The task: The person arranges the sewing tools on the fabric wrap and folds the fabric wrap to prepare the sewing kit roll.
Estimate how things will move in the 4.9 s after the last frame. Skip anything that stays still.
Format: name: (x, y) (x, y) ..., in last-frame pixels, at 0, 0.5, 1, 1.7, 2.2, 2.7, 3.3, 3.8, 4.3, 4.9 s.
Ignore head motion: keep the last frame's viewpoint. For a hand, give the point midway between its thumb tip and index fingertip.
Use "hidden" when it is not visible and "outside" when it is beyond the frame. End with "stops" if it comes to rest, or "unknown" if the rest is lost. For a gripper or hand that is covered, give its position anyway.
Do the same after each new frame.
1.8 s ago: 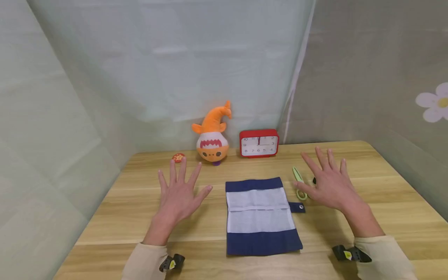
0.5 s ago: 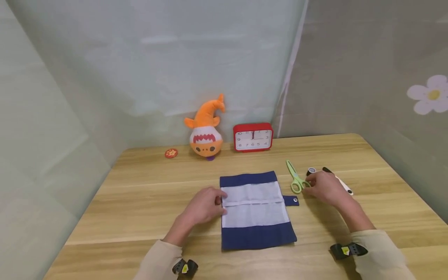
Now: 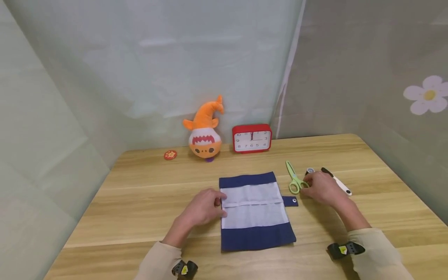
light green scissors: (295, 179) (294, 178) (292, 176) (290, 169) (276, 170) (268, 174) (262, 178) (260, 183) (254, 187) (253, 187)
right hand: (296, 189) (295, 184) (295, 179) (294, 172) (283, 171) (274, 174) (269, 173) (264, 176) (257, 176) (253, 174)

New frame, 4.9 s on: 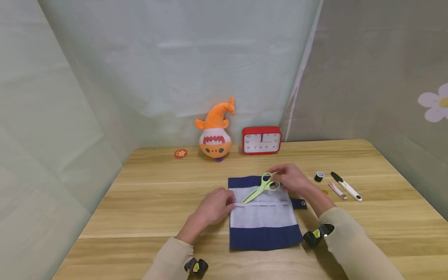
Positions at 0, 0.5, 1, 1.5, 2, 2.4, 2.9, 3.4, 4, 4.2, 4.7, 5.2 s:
light green scissors: (262, 188) (254, 188) (251, 189) (250, 192) (246, 194) (246, 194) (245, 194) (243, 194) (242, 196) (242, 196) (240, 198) (239, 198)
right hand: (262, 176) (251, 174) (248, 175) (246, 178) (243, 177) (251, 183) (250, 185) (247, 185) (245, 186) (245, 186) (242, 187) (239, 187)

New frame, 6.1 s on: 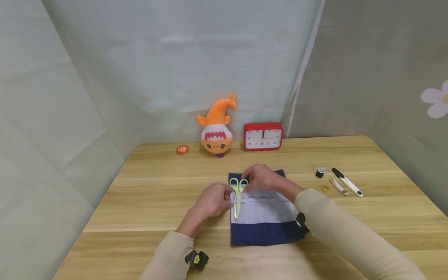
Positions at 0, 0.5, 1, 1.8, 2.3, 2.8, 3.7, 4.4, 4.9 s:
black thread spool: (320, 172) (320, 172) (320, 172) (320, 172) (320, 172) (320, 172) (319, 173) (296, 162) (260, 162)
left hand: (224, 203) (225, 200) (225, 200) (225, 200) (224, 198) (239, 200) (242, 202) stops
right hand: (235, 186) (235, 187) (235, 188) (235, 188) (253, 165) (303, 163) (313, 173) (291, 162) (256, 160)

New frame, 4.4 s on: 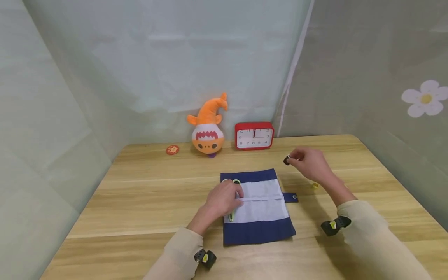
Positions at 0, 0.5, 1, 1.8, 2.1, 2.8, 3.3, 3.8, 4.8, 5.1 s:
black thread spool: (287, 160) (252, 161) (250, 177) (247, 189) (247, 190) (247, 191) stops
right hand: (283, 161) (248, 160) (243, 175) (241, 188) (241, 189) (238, 189) (238, 190) (239, 189) (239, 196) (238, 196)

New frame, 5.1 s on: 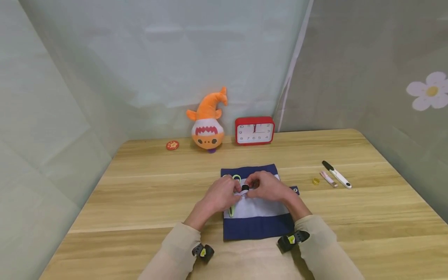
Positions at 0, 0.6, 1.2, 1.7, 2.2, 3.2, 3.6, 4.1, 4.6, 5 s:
white thread snips with black cap: hidden hidden hidden hidden hidden (337, 174) (336, 174) (339, 170) (332, 161) (308, 157)
left hand: (233, 196) (232, 196) (232, 197) (232, 196) (236, 193) (247, 196) stops
right hand: (238, 192) (238, 195) (238, 194) (239, 194) (241, 189) (339, 174) (338, 183) (338, 174) (335, 160) (315, 153)

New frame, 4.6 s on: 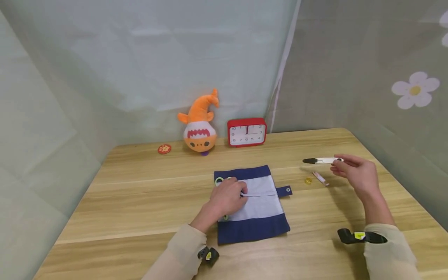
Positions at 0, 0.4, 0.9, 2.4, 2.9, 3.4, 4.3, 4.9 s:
white thread snips with black cap: (323, 160) (299, 157) (269, 156) (252, 178) (250, 183) (248, 189) (248, 195) (249, 197)
right hand: (326, 159) (306, 152) (271, 147) (247, 164) (244, 167) (240, 173) (238, 180) (238, 182)

